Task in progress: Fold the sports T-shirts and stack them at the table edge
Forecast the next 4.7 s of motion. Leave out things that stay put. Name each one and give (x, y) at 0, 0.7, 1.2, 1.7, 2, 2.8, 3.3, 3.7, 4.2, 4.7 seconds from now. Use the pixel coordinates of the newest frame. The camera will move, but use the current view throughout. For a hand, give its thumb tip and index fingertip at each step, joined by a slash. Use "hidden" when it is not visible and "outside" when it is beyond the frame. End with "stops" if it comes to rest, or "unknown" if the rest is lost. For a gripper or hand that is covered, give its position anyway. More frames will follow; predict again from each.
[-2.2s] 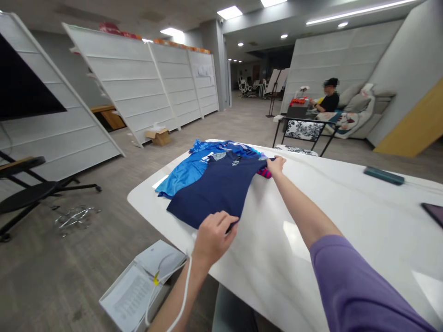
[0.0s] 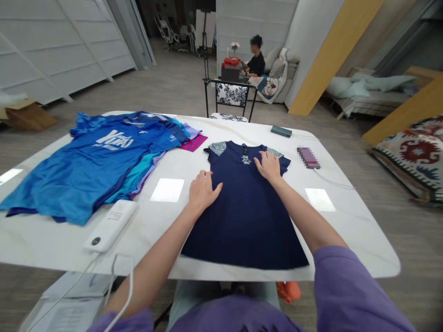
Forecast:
navy T-shirt with patterned shoulders: (244, 205) (232, 207) (231, 206) (255, 203) (256, 202) (254, 206) (254, 203) (249, 200) (246, 198) (248, 201)
left hand: (219, 182)/(211, 174) (193, 248)/(189, 249) (201, 246)/(203, 247) (265, 262)/(264, 250) (252, 248)/(257, 225) (309, 277)/(304, 262) (302, 260)/(301, 251) (266, 252)/(274, 254) (252, 253)/(256, 245) (239, 275)/(243, 246)
right hand: (255, 159)/(258, 153) (203, 154)/(210, 153) (212, 142)/(212, 143) unknown

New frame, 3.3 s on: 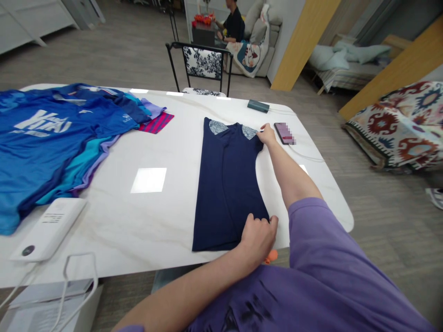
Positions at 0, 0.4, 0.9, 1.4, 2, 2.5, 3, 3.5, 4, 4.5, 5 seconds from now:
navy T-shirt with patterned shoulders: (229, 184) (221, 182) (218, 180) (215, 184) (219, 203) (210, 271) (218, 192) (218, 185) (227, 185) (305, 184) (309, 195)
left hand: (271, 233)/(272, 225) (234, 232)/(242, 232) (220, 235)/(225, 226) (208, 257)/(212, 229) (195, 277)/(209, 267) outside (213, 166)/(207, 151) (226, 219)/(225, 202) (246, 231)/(248, 229) (345, 237)/(340, 232) (233, 221)/(231, 208)
right hand: (258, 134)/(261, 129) (235, 120)/(235, 115) (216, 125)/(217, 123) (224, 195)/(221, 182) (251, 263)/(236, 249) outside (228, 165)/(232, 153) (236, 172)/(243, 167) (247, 172)/(250, 170) (331, 178)/(331, 173) (310, 186)/(311, 170)

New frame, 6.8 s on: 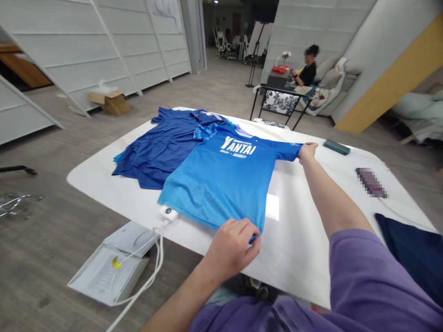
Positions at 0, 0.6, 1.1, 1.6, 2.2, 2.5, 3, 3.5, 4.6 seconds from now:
bright blue Yantai marathon T-shirt: (227, 175) (333, 236) (366, 259) (296, 218) (296, 203) (305, 206) (345, 230) (349, 255) (343, 253)
left hand: (253, 237)/(257, 238) (280, 249)/(282, 231) (255, 251)/(254, 231) (265, 163)/(261, 154) (268, 152)/(257, 147) (271, 155)/(265, 151) (256, 248)/(261, 226) (249, 253)/(253, 231) (252, 256)/(254, 233)
right hand: (301, 145)/(306, 143) (344, 233)/(341, 217) (350, 267)/(347, 237) (326, 194)/(334, 183) (322, 177)/(329, 170) (326, 172)/(332, 167) (342, 265)/(339, 245) (372, 281)/(366, 277) (358, 281)/(354, 273)

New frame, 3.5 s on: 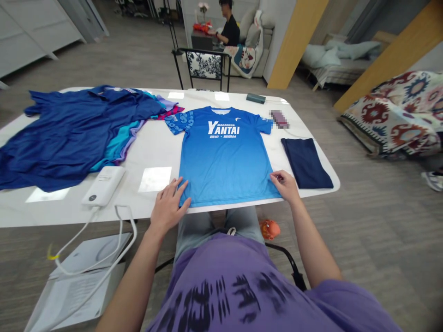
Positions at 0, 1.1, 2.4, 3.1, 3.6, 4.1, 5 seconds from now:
bright blue Yantai marathon T-shirt: (225, 155) (224, 156) (225, 154) (211, 157) (212, 154) (237, 153) (231, 157)
left hand: (189, 198)/(189, 181) (191, 199)/(190, 182) (192, 198)/(189, 182) (186, 196)/(183, 198) (189, 194)/(189, 197) (239, 195)/(240, 191) (229, 193)/(227, 170)
right hand: (272, 177)/(271, 177) (266, 182)/(266, 179) (273, 179)/(272, 179) (165, 122)/(172, 121) (173, 108)/(176, 110) (242, 108)/(241, 109) (208, 113)/(214, 109)

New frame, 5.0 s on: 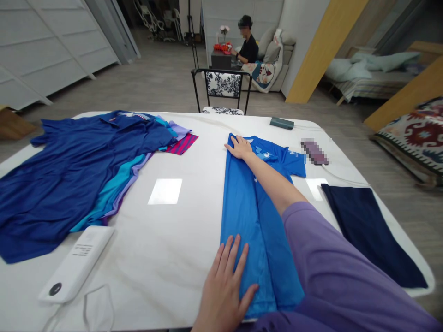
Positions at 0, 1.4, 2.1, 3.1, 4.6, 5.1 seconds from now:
bright blue Yantai marathon T-shirt: (255, 217) (247, 217) (229, 217) (231, 218) (248, 250) outside
left hand: (252, 284)/(251, 246) (293, 313)/(303, 304) (231, 304)/(236, 285) (232, 291)/(241, 260) outside outside
right hand: (225, 145)/(232, 138) (295, 150)/(294, 145) (229, 129)/(232, 128) (244, 154)/(247, 146) (284, 330)/(269, 323) outside

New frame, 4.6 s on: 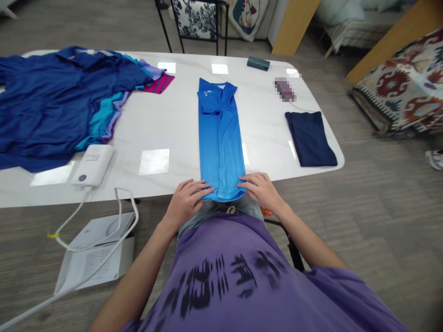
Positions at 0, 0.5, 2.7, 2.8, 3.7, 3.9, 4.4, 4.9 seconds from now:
bright blue Yantai marathon T-shirt: (221, 143) (220, 145) (321, 134) (316, 137) (282, 116) stops
dark royal blue polo shirt: (52, 103) (52, 103) (52, 103) (52, 103) (52, 103) (33, 102) (40, 100) (43, 88)
left hand: (203, 197)/(215, 190) (200, 173)/(206, 170) (306, 103)/(298, 95) (297, 110)/(288, 99) (71, 140)/(67, 136) (78, 148)/(71, 143) (31, 134)/(35, 135) outside
right hand: (246, 188)/(238, 187) (261, 172)/(258, 176) (336, 106)/(345, 97) (324, 115)/(331, 107) (217, 111)/(220, 108) (168, 102)/(171, 103) (132, 82)/(131, 80) (133, 53)/(132, 55)

